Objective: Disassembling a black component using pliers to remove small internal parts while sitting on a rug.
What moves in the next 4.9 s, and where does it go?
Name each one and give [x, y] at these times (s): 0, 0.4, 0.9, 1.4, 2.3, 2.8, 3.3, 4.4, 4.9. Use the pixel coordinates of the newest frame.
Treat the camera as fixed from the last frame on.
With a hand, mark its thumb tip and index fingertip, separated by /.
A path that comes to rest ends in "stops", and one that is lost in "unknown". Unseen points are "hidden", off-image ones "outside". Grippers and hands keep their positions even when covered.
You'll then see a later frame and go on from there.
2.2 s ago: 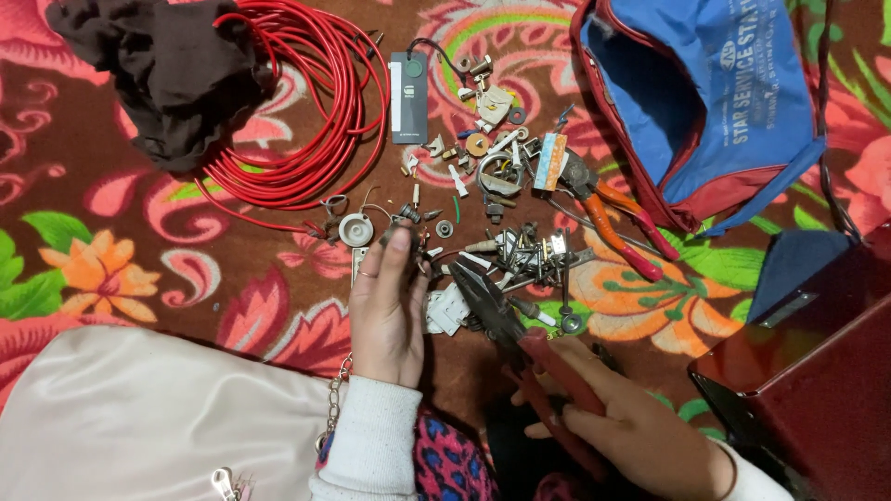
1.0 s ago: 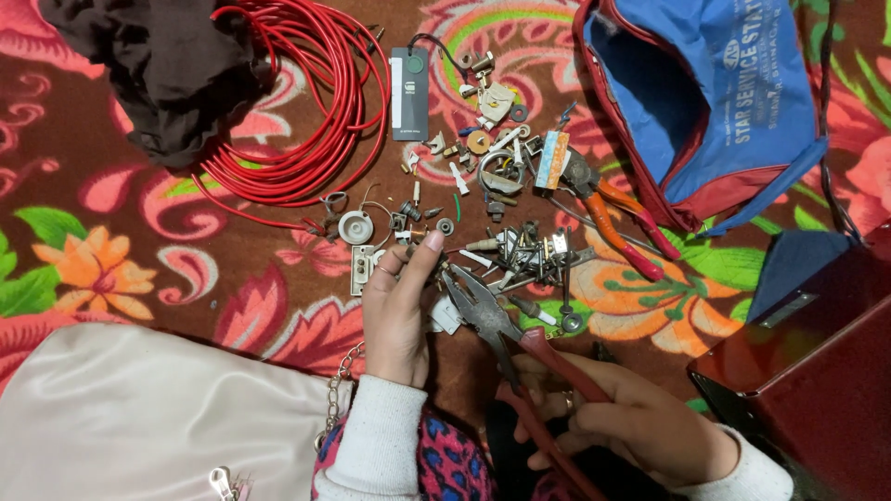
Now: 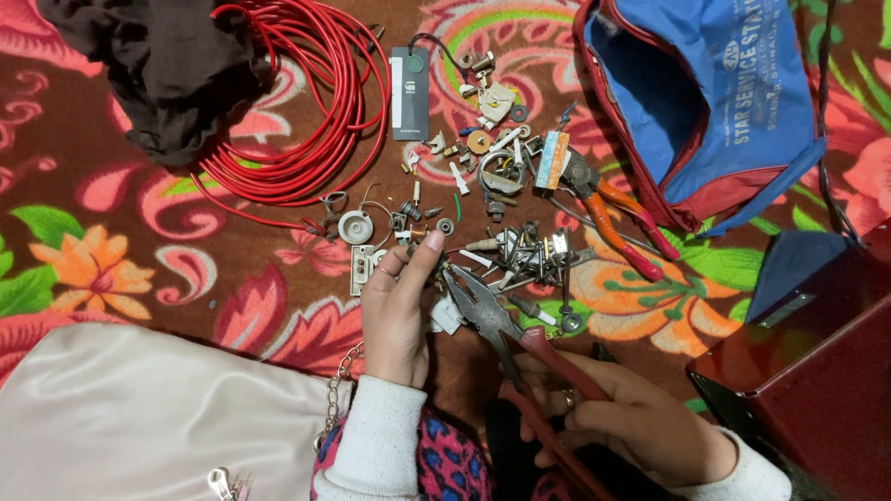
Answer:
red-handled combination pliers: [519, 351] [520, 351] [530, 350] [533, 350] [537, 354] [537, 356] [599, 261] [579, 230] [579, 230]
black round component with metal pins: [434, 269] [437, 267] [455, 252] [452, 249] [437, 241] [419, 244] [427, 247] [499, 279] [507, 285]
left hand: [437, 240]/[420, 251] [440, 242]/[424, 250] [450, 245]/[450, 233] [446, 246]/[455, 234] [419, 248]/[443, 229] [399, 230]/[417, 235] [397, 229]/[444, 242] [503, 268]/[495, 266] [508, 273]/[501, 266]
right hand: [566, 428]/[515, 356] [556, 422]/[512, 358] [560, 340]/[526, 391] [571, 343]/[519, 383] [572, 355]/[519, 348] [588, 453]/[510, 395] [611, 322]/[599, 258] [518, 294]/[519, 281] [526, 298]/[526, 284]

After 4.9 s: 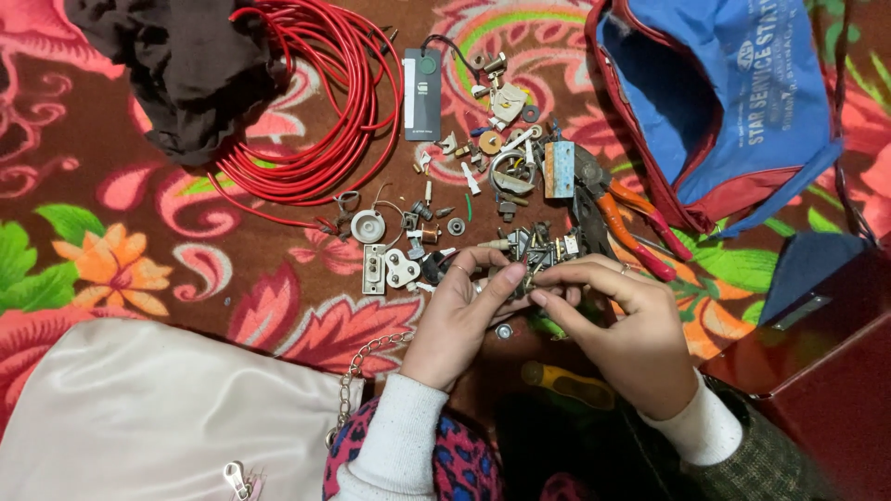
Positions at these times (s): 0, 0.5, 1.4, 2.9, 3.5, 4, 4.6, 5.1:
black round component with metal pins: [515, 284] [512, 274] [512, 277] [459, 258] [463, 256] [464, 257] [457, 258] [469, 265]
left hand: [516, 271]/[509, 265] [516, 269]/[521, 254] [516, 270]/[521, 263] [445, 236]/[454, 255] [449, 230]/[458, 252] [450, 230]/[462, 253] [437, 231]/[475, 255] [446, 239]/[479, 270]
right hand: [534, 296]/[534, 282] [532, 295]/[528, 279] [532, 296]/[531, 281] [583, 264]/[582, 257] [554, 261]/[549, 248] [533, 256]/[526, 237] [530, 305]/[527, 292] [533, 324]/[531, 317]

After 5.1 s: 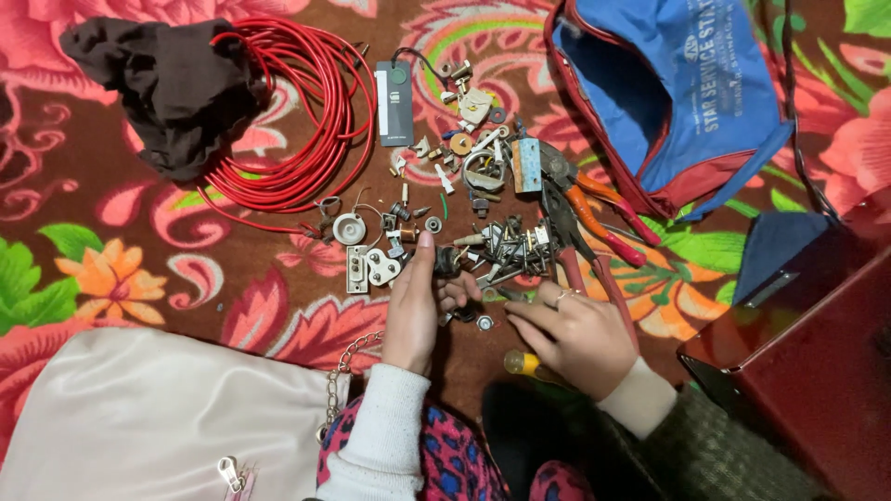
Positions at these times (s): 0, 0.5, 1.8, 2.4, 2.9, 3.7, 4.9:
red-handled combination pliers: [579, 256] [576, 259] [548, 310] [545, 313] [544, 308] [542, 323] [543, 319]
left hand: [422, 236]/[457, 265] [430, 240]/[460, 242] [442, 244]/[436, 277] [451, 247]/[470, 248] [452, 251]/[450, 224] [447, 253]/[460, 225] [434, 238]/[438, 264]
right hand: [513, 315]/[510, 309] [592, 310]/[601, 291] [628, 339]/[573, 310] [617, 346]/[563, 315] [608, 347]/[567, 318] [593, 381]/[558, 369] [625, 368]/[547, 332]

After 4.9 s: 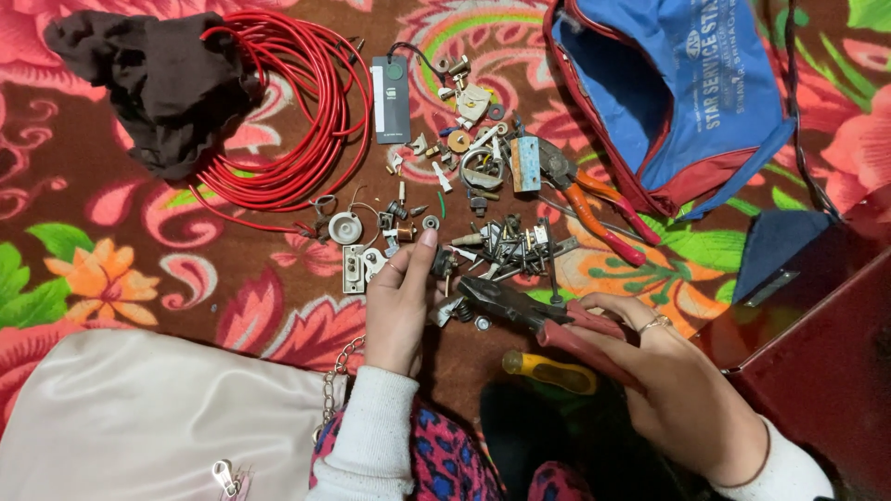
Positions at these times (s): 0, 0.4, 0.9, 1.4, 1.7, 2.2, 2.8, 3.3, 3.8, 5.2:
red-handled combination pliers: [543, 319] [545, 315] [545, 314] [547, 333] [546, 339] [542, 341] [588, 257] [586, 241] [579, 256] [584, 253]
black round component with metal pins: [441, 263] [448, 267] [454, 271] [456, 276] [456, 277] [455, 277] [438, 252] [453, 245] [469, 258] [462, 257]
left hand: [432, 237]/[436, 263] [443, 242]/[452, 252] [452, 246]/[457, 252] [459, 255]/[463, 251] [460, 257]/[463, 253] [459, 257]/[464, 259] [409, 236]/[445, 227] [449, 259]/[460, 219] [481, 282]/[479, 229] [449, 256]/[459, 216]
right hand: [625, 368]/[547, 332] [639, 375]/[564, 321] [635, 368]/[565, 320] [620, 380]/[570, 321] [626, 393]/[559, 329] [602, 401]/[565, 391] [646, 328]/[605, 251] [626, 297]/[602, 232] [604, 311]/[594, 242] [608, 293]/[606, 279]

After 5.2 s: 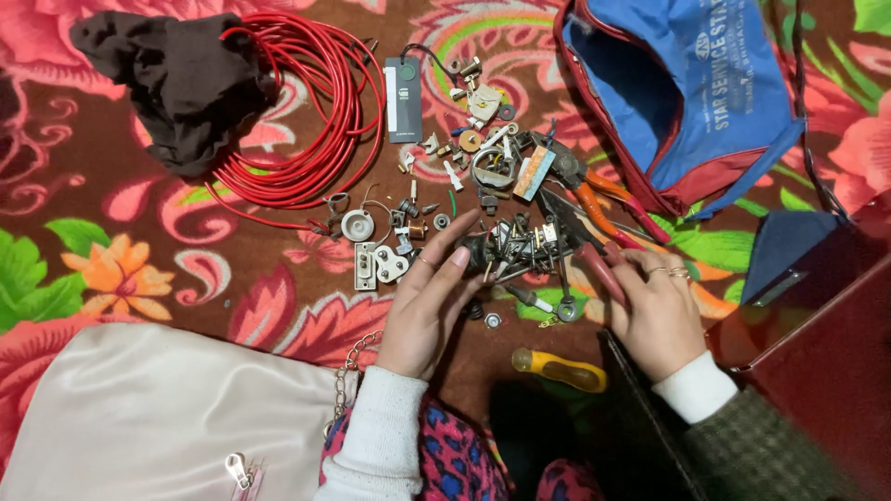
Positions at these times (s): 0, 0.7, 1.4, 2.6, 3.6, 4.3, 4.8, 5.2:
red-handled combination pliers: [592, 253] [568, 278] [562, 280] [542, 304] [614, 231] [597, 239] stops
black round component with metal pins: [473, 253] [454, 237] [462, 238] [464, 244] [441, 241] [452, 240] stops
left hand: [461, 252]/[471, 214] [446, 243]/[452, 212] [457, 246]/[461, 213] [460, 248]/[470, 221] [415, 229]/[439, 211] [456, 258]/[451, 216] [462, 268]/[445, 214] [430, 235]/[450, 211]
right hand: [616, 292]/[613, 278] [636, 342]/[568, 308] [643, 361]/[568, 305] [615, 371]/[570, 328] [657, 306]/[642, 269] [619, 303]/[617, 272] [622, 302]/[623, 261] [619, 299]/[624, 266]

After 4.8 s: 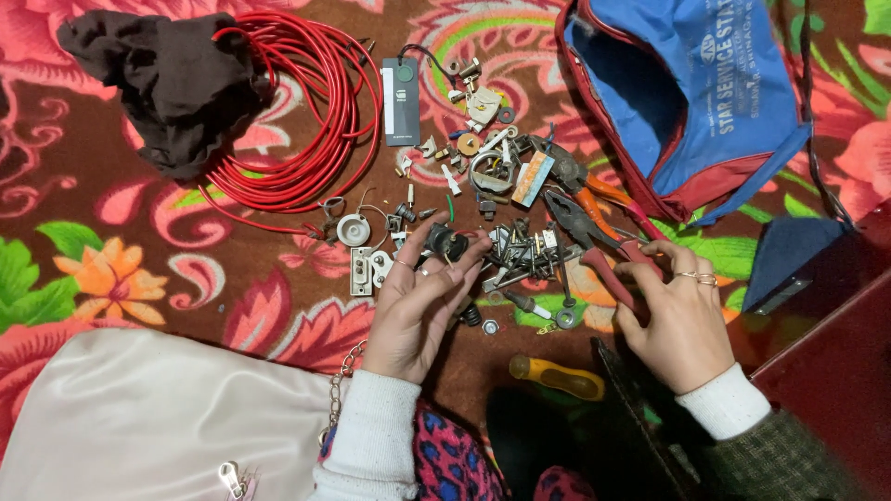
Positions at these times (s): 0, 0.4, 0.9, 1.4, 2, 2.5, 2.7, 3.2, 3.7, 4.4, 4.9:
red-handled combination pliers: [599, 248] [599, 249] [565, 227] stops
black round component with metal pins: [447, 244] [449, 245] [443, 245] [445, 235] [461, 243] [449, 235] [448, 234] [484, 254] stops
left hand: [459, 275]/[443, 219] [427, 242]/[447, 217] [405, 243]/[443, 219] [422, 243]/[435, 225] [444, 251]/[441, 240] [430, 247]/[448, 210] [424, 239]/[447, 211] [474, 271]/[480, 229] [468, 266]/[477, 219] [465, 262]/[483, 223] [459, 259]/[487, 229]
right hand: [622, 308]/[624, 266] [620, 305]/[625, 272] [612, 289]/[610, 262] [515, 322]/[509, 314] [523, 319]/[534, 322] [512, 333]/[505, 323] [507, 329]/[506, 321] [579, 259]/[576, 247] [521, 286]/[514, 274] [492, 295]/[488, 283] [520, 261]/[518, 251]

